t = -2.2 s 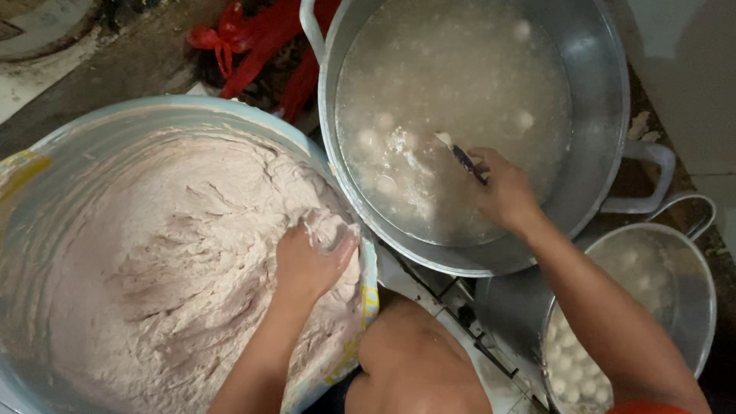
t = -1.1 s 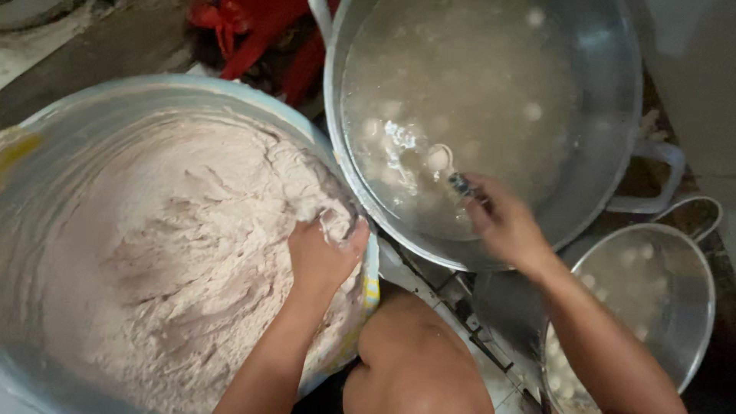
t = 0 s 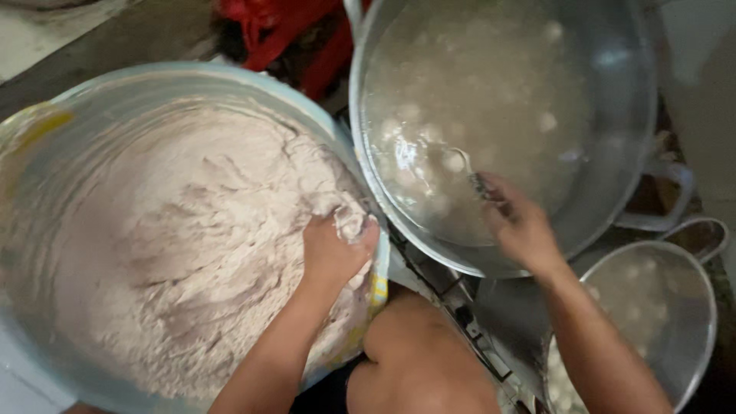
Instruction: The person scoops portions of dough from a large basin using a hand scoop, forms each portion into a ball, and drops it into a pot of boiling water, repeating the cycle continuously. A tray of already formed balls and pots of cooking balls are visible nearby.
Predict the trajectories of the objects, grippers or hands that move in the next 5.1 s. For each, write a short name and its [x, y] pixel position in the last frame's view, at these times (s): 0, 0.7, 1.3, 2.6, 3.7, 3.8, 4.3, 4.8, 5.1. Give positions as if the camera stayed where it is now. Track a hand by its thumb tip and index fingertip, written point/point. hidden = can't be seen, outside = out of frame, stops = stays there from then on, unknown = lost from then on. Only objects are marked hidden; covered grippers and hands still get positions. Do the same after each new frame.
small scoop with dark handle: [473, 178] [392, 240] [485, 115] [466, 129] [431, 108] [427, 99] [386, 207] [409, 150] [429, 125]
left hand: [373, 220]/[361, 217] [380, 225]/[367, 221] [357, 217]/[314, 198] [365, 208]/[354, 204] [356, 220]/[321, 218] [357, 219]/[326, 200] [359, 202]/[348, 194] [361, 199]/[344, 195] [359, 195]/[351, 195]
right hand: [485, 206]/[483, 173] [415, 263]/[402, 251] [473, 132]/[487, 108] [469, 153]/[470, 130] [430, 127]/[434, 99] [428, 119]/[439, 94] [415, 224]/[406, 203] [426, 180]/[417, 154] [444, 160]/[437, 132]

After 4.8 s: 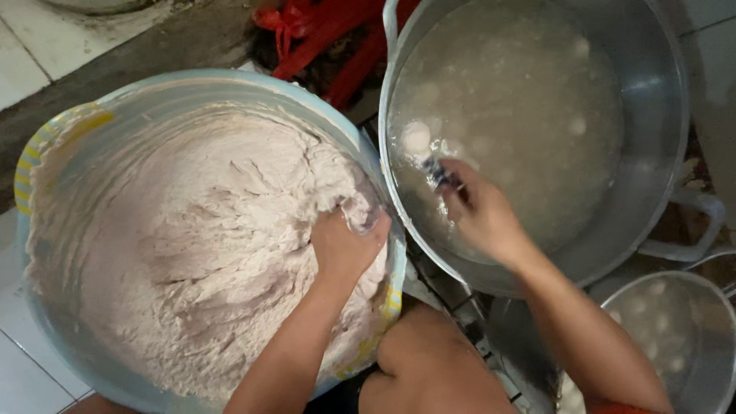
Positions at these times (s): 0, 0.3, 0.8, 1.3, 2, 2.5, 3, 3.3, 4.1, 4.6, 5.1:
small scoop with dark handle: [431, 164] [453, 141] [404, 224] [481, 124] [405, 224] [485, 157] [410, 227] [404, 235] [530, 140] [419, 245] [458, 225]
left hand: [381, 210]/[363, 205] [379, 206]/[371, 205] [385, 215]/[373, 209] [374, 202]/[338, 191] [385, 213]/[374, 200] [383, 210]/[365, 202] [388, 215]/[378, 206] [382, 219]/[374, 212] [364, 170]/[345, 175] [398, 238]/[383, 220] [385, 233]/[357, 214]
right hand: [446, 195]/[439, 168] [466, 176]/[460, 148] [429, 249]/[415, 223] [479, 138]/[484, 114] [428, 251]/[420, 221] [494, 182]/[491, 150] [432, 253]/[423, 221] [432, 256]/[419, 230] [528, 168]/[542, 146] [442, 276]/[434, 249] [476, 258]/[471, 230]

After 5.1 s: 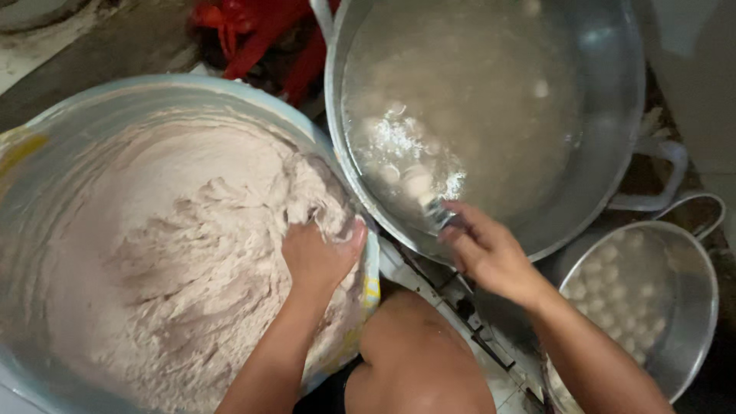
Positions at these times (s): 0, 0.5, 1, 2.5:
small scoop with dark handle: [431, 205] [427, 226] [400, 242] [437, 233]
left hand: [360, 222]/[329, 207] [372, 227]/[358, 224] [366, 235]/[349, 229] [370, 238]/[350, 228]
right hand: [452, 235]/[444, 208] [450, 250]/[442, 224] [427, 262]/[413, 239] [459, 259]/[449, 229]

